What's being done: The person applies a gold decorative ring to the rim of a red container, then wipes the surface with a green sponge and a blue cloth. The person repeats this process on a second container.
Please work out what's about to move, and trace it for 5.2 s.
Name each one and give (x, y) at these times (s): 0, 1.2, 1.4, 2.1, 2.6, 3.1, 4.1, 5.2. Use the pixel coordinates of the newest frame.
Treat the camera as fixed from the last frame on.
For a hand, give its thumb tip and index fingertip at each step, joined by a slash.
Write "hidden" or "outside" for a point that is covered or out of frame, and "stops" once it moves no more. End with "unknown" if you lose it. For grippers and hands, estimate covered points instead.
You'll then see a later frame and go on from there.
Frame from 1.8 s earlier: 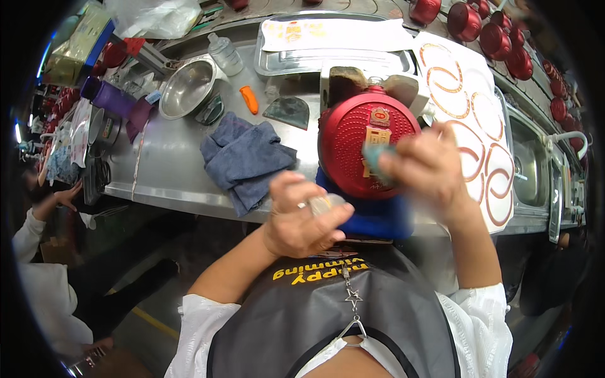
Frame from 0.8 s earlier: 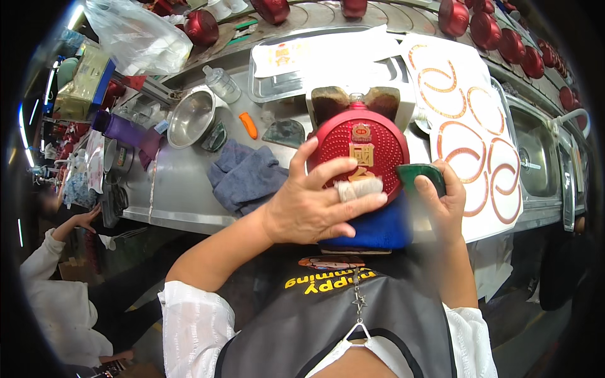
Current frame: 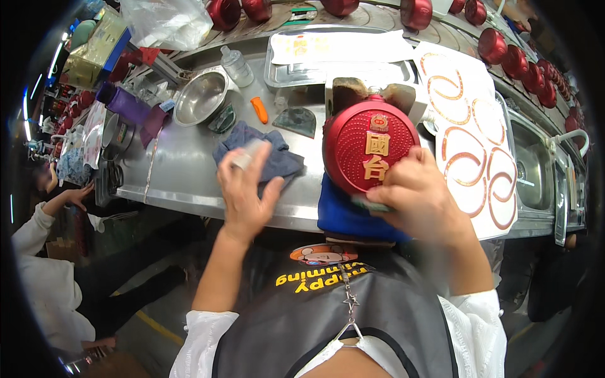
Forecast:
green scraper sponge: (371, 202) (461, 193) (463, 198) (440, 196) hidden hidden hidden hidden
grey-blue cloth: (265, 158) (362, 161) (352, 185) (331, 192) (254, 192) (242, 182) stops
left hand: (280, 182)/(272, 154) (383, 197)/(387, 189) (354, 192)/(358, 172) (339, 208)/(354, 188) (282, 170)/(274, 145) (290, 180)/(284, 169) (277, 172)/(271, 167) (277, 173)/(271, 172)
right hand: (384, 195)/(382, 187) (466, 190)/(467, 185) (461, 191)/(463, 187) (437, 191)/(439, 184) (509, 147)/(502, 136) (446, 67)/(444, 48) (499, 148)/(489, 139) (526, 148)/(522, 143)

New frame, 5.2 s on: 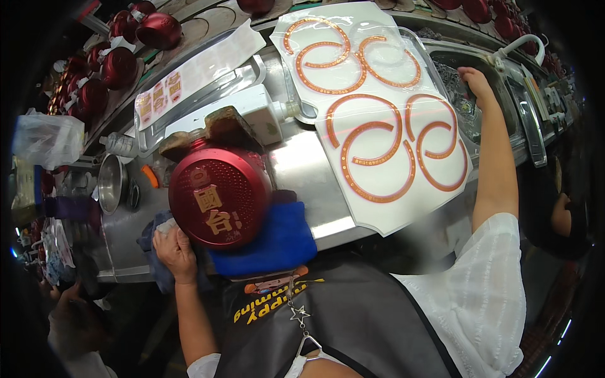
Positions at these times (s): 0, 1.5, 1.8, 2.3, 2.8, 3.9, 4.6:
gold and red ring decal: (389, 62) (398, 54) (413, 61) (345, 99) (195, 230) (191, 169) (194, 159)
left hand: (181, 230)/(183, 227) (187, 231)/(186, 226) (189, 230)/(189, 225) (186, 230)/(174, 200) (200, 223)/(206, 209) (195, 168)/(186, 172) (201, 158)/(188, 168)
right hand: (465, 75)/(460, 71) (423, 67)/(438, 75) (438, 61)/(444, 64) (380, 87)/(388, 88) (243, 199)/(242, 186) (229, 158)/(248, 152) (238, 145)/(253, 141)

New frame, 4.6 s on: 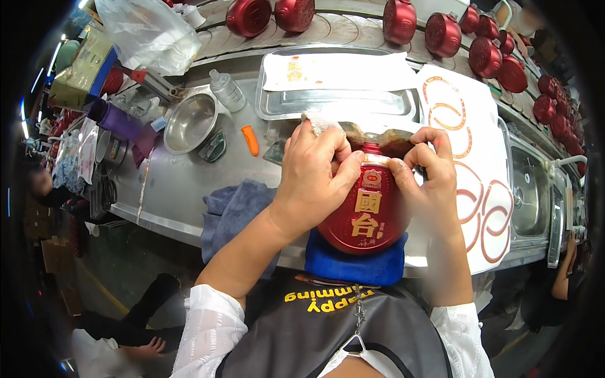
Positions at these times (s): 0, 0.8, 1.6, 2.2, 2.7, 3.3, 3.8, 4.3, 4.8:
gold and red ring decal: (374, 160) (374, 159) (374, 161) (374, 160) (360, 160) (358, 161) (346, 165) (343, 168) (341, 170)
left hand: (360, 158)/(342, 160) (355, 156)/(342, 159) (356, 158)/(341, 161) (354, 160)/(341, 160) (346, 159)/(326, 163) (340, 167)/(320, 174) (332, 180)/(312, 187) (324, 199)/(317, 212) (325, 220)/(320, 229)
right hand: (392, 165)/(408, 168) (391, 162)/(405, 167) (391, 164)/(407, 171) (392, 168)/(381, 149) (394, 172)/(377, 158) (399, 172)/(380, 157) (385, 169)/(366, 155) stops

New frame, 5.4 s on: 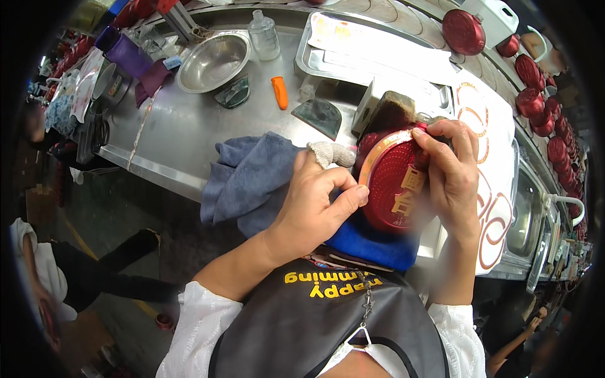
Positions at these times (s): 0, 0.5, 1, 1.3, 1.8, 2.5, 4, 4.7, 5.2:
left hand: (366, 195)/(352, 200) (366, 195)/(351, 198) (365, 194)/(357, 202) (366, 196)/(349, 199) (371, 201)/(343, 162) (372, 168)/(354, 138) (370, 154)/(367, 130) (375, 198)/(362, 128) (371, 202)/(359, 132)

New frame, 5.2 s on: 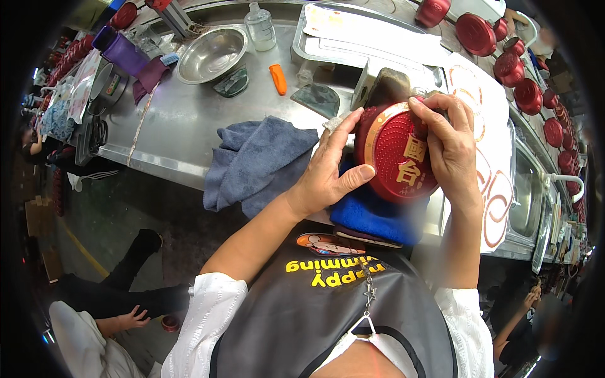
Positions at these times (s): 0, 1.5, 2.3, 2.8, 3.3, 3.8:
gold and red ring decal: (386, 114) (439, 131) (437, 138) (442, 143) (432, 131) (434, 140)
left hand: (375, 175)/(358, 111) (422, 158)/(438, 106) (421, 160)/(431, 118) (431, 166)/(449, 117) (424, 110)/(420, 104) (433, 123)/(416, 106)
right hand: (433, 129)/(413, 103) (443, 153)/(440, 135) (443, 168)/(439, 175) (445, 178)/(441, 189) stops

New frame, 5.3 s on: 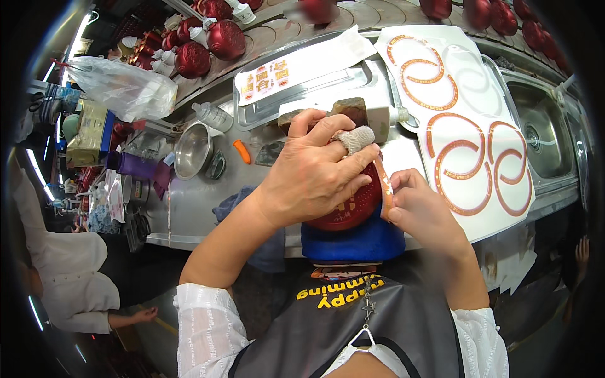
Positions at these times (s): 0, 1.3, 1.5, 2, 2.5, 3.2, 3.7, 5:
gold and red ring decal: (381, 172) (376, 165) (382, 181) (337, 132) (342, 135) (337, 133) (342, 134) (351, 136)
left hand: (363, 177)/(373, 149) (370, 148)/(359, 130) (376, 182)/(383, 159) (372, 202)/(399, 177) (367, 218)/(381, 199) (374, 234)/(358, 208) (368, 218)/(360, 207) (359, 218)/(364, 204)
right hand: (387, 217)/(387, 216) (395, 197)/(388, 172) (391, 206)/(389, 188) (388, 226)/(379, 212) (393, 253)/(373, 232) (385, 212)/(388, 200) (387, 216)/(391, 204) (393, 253)/(389, 243)

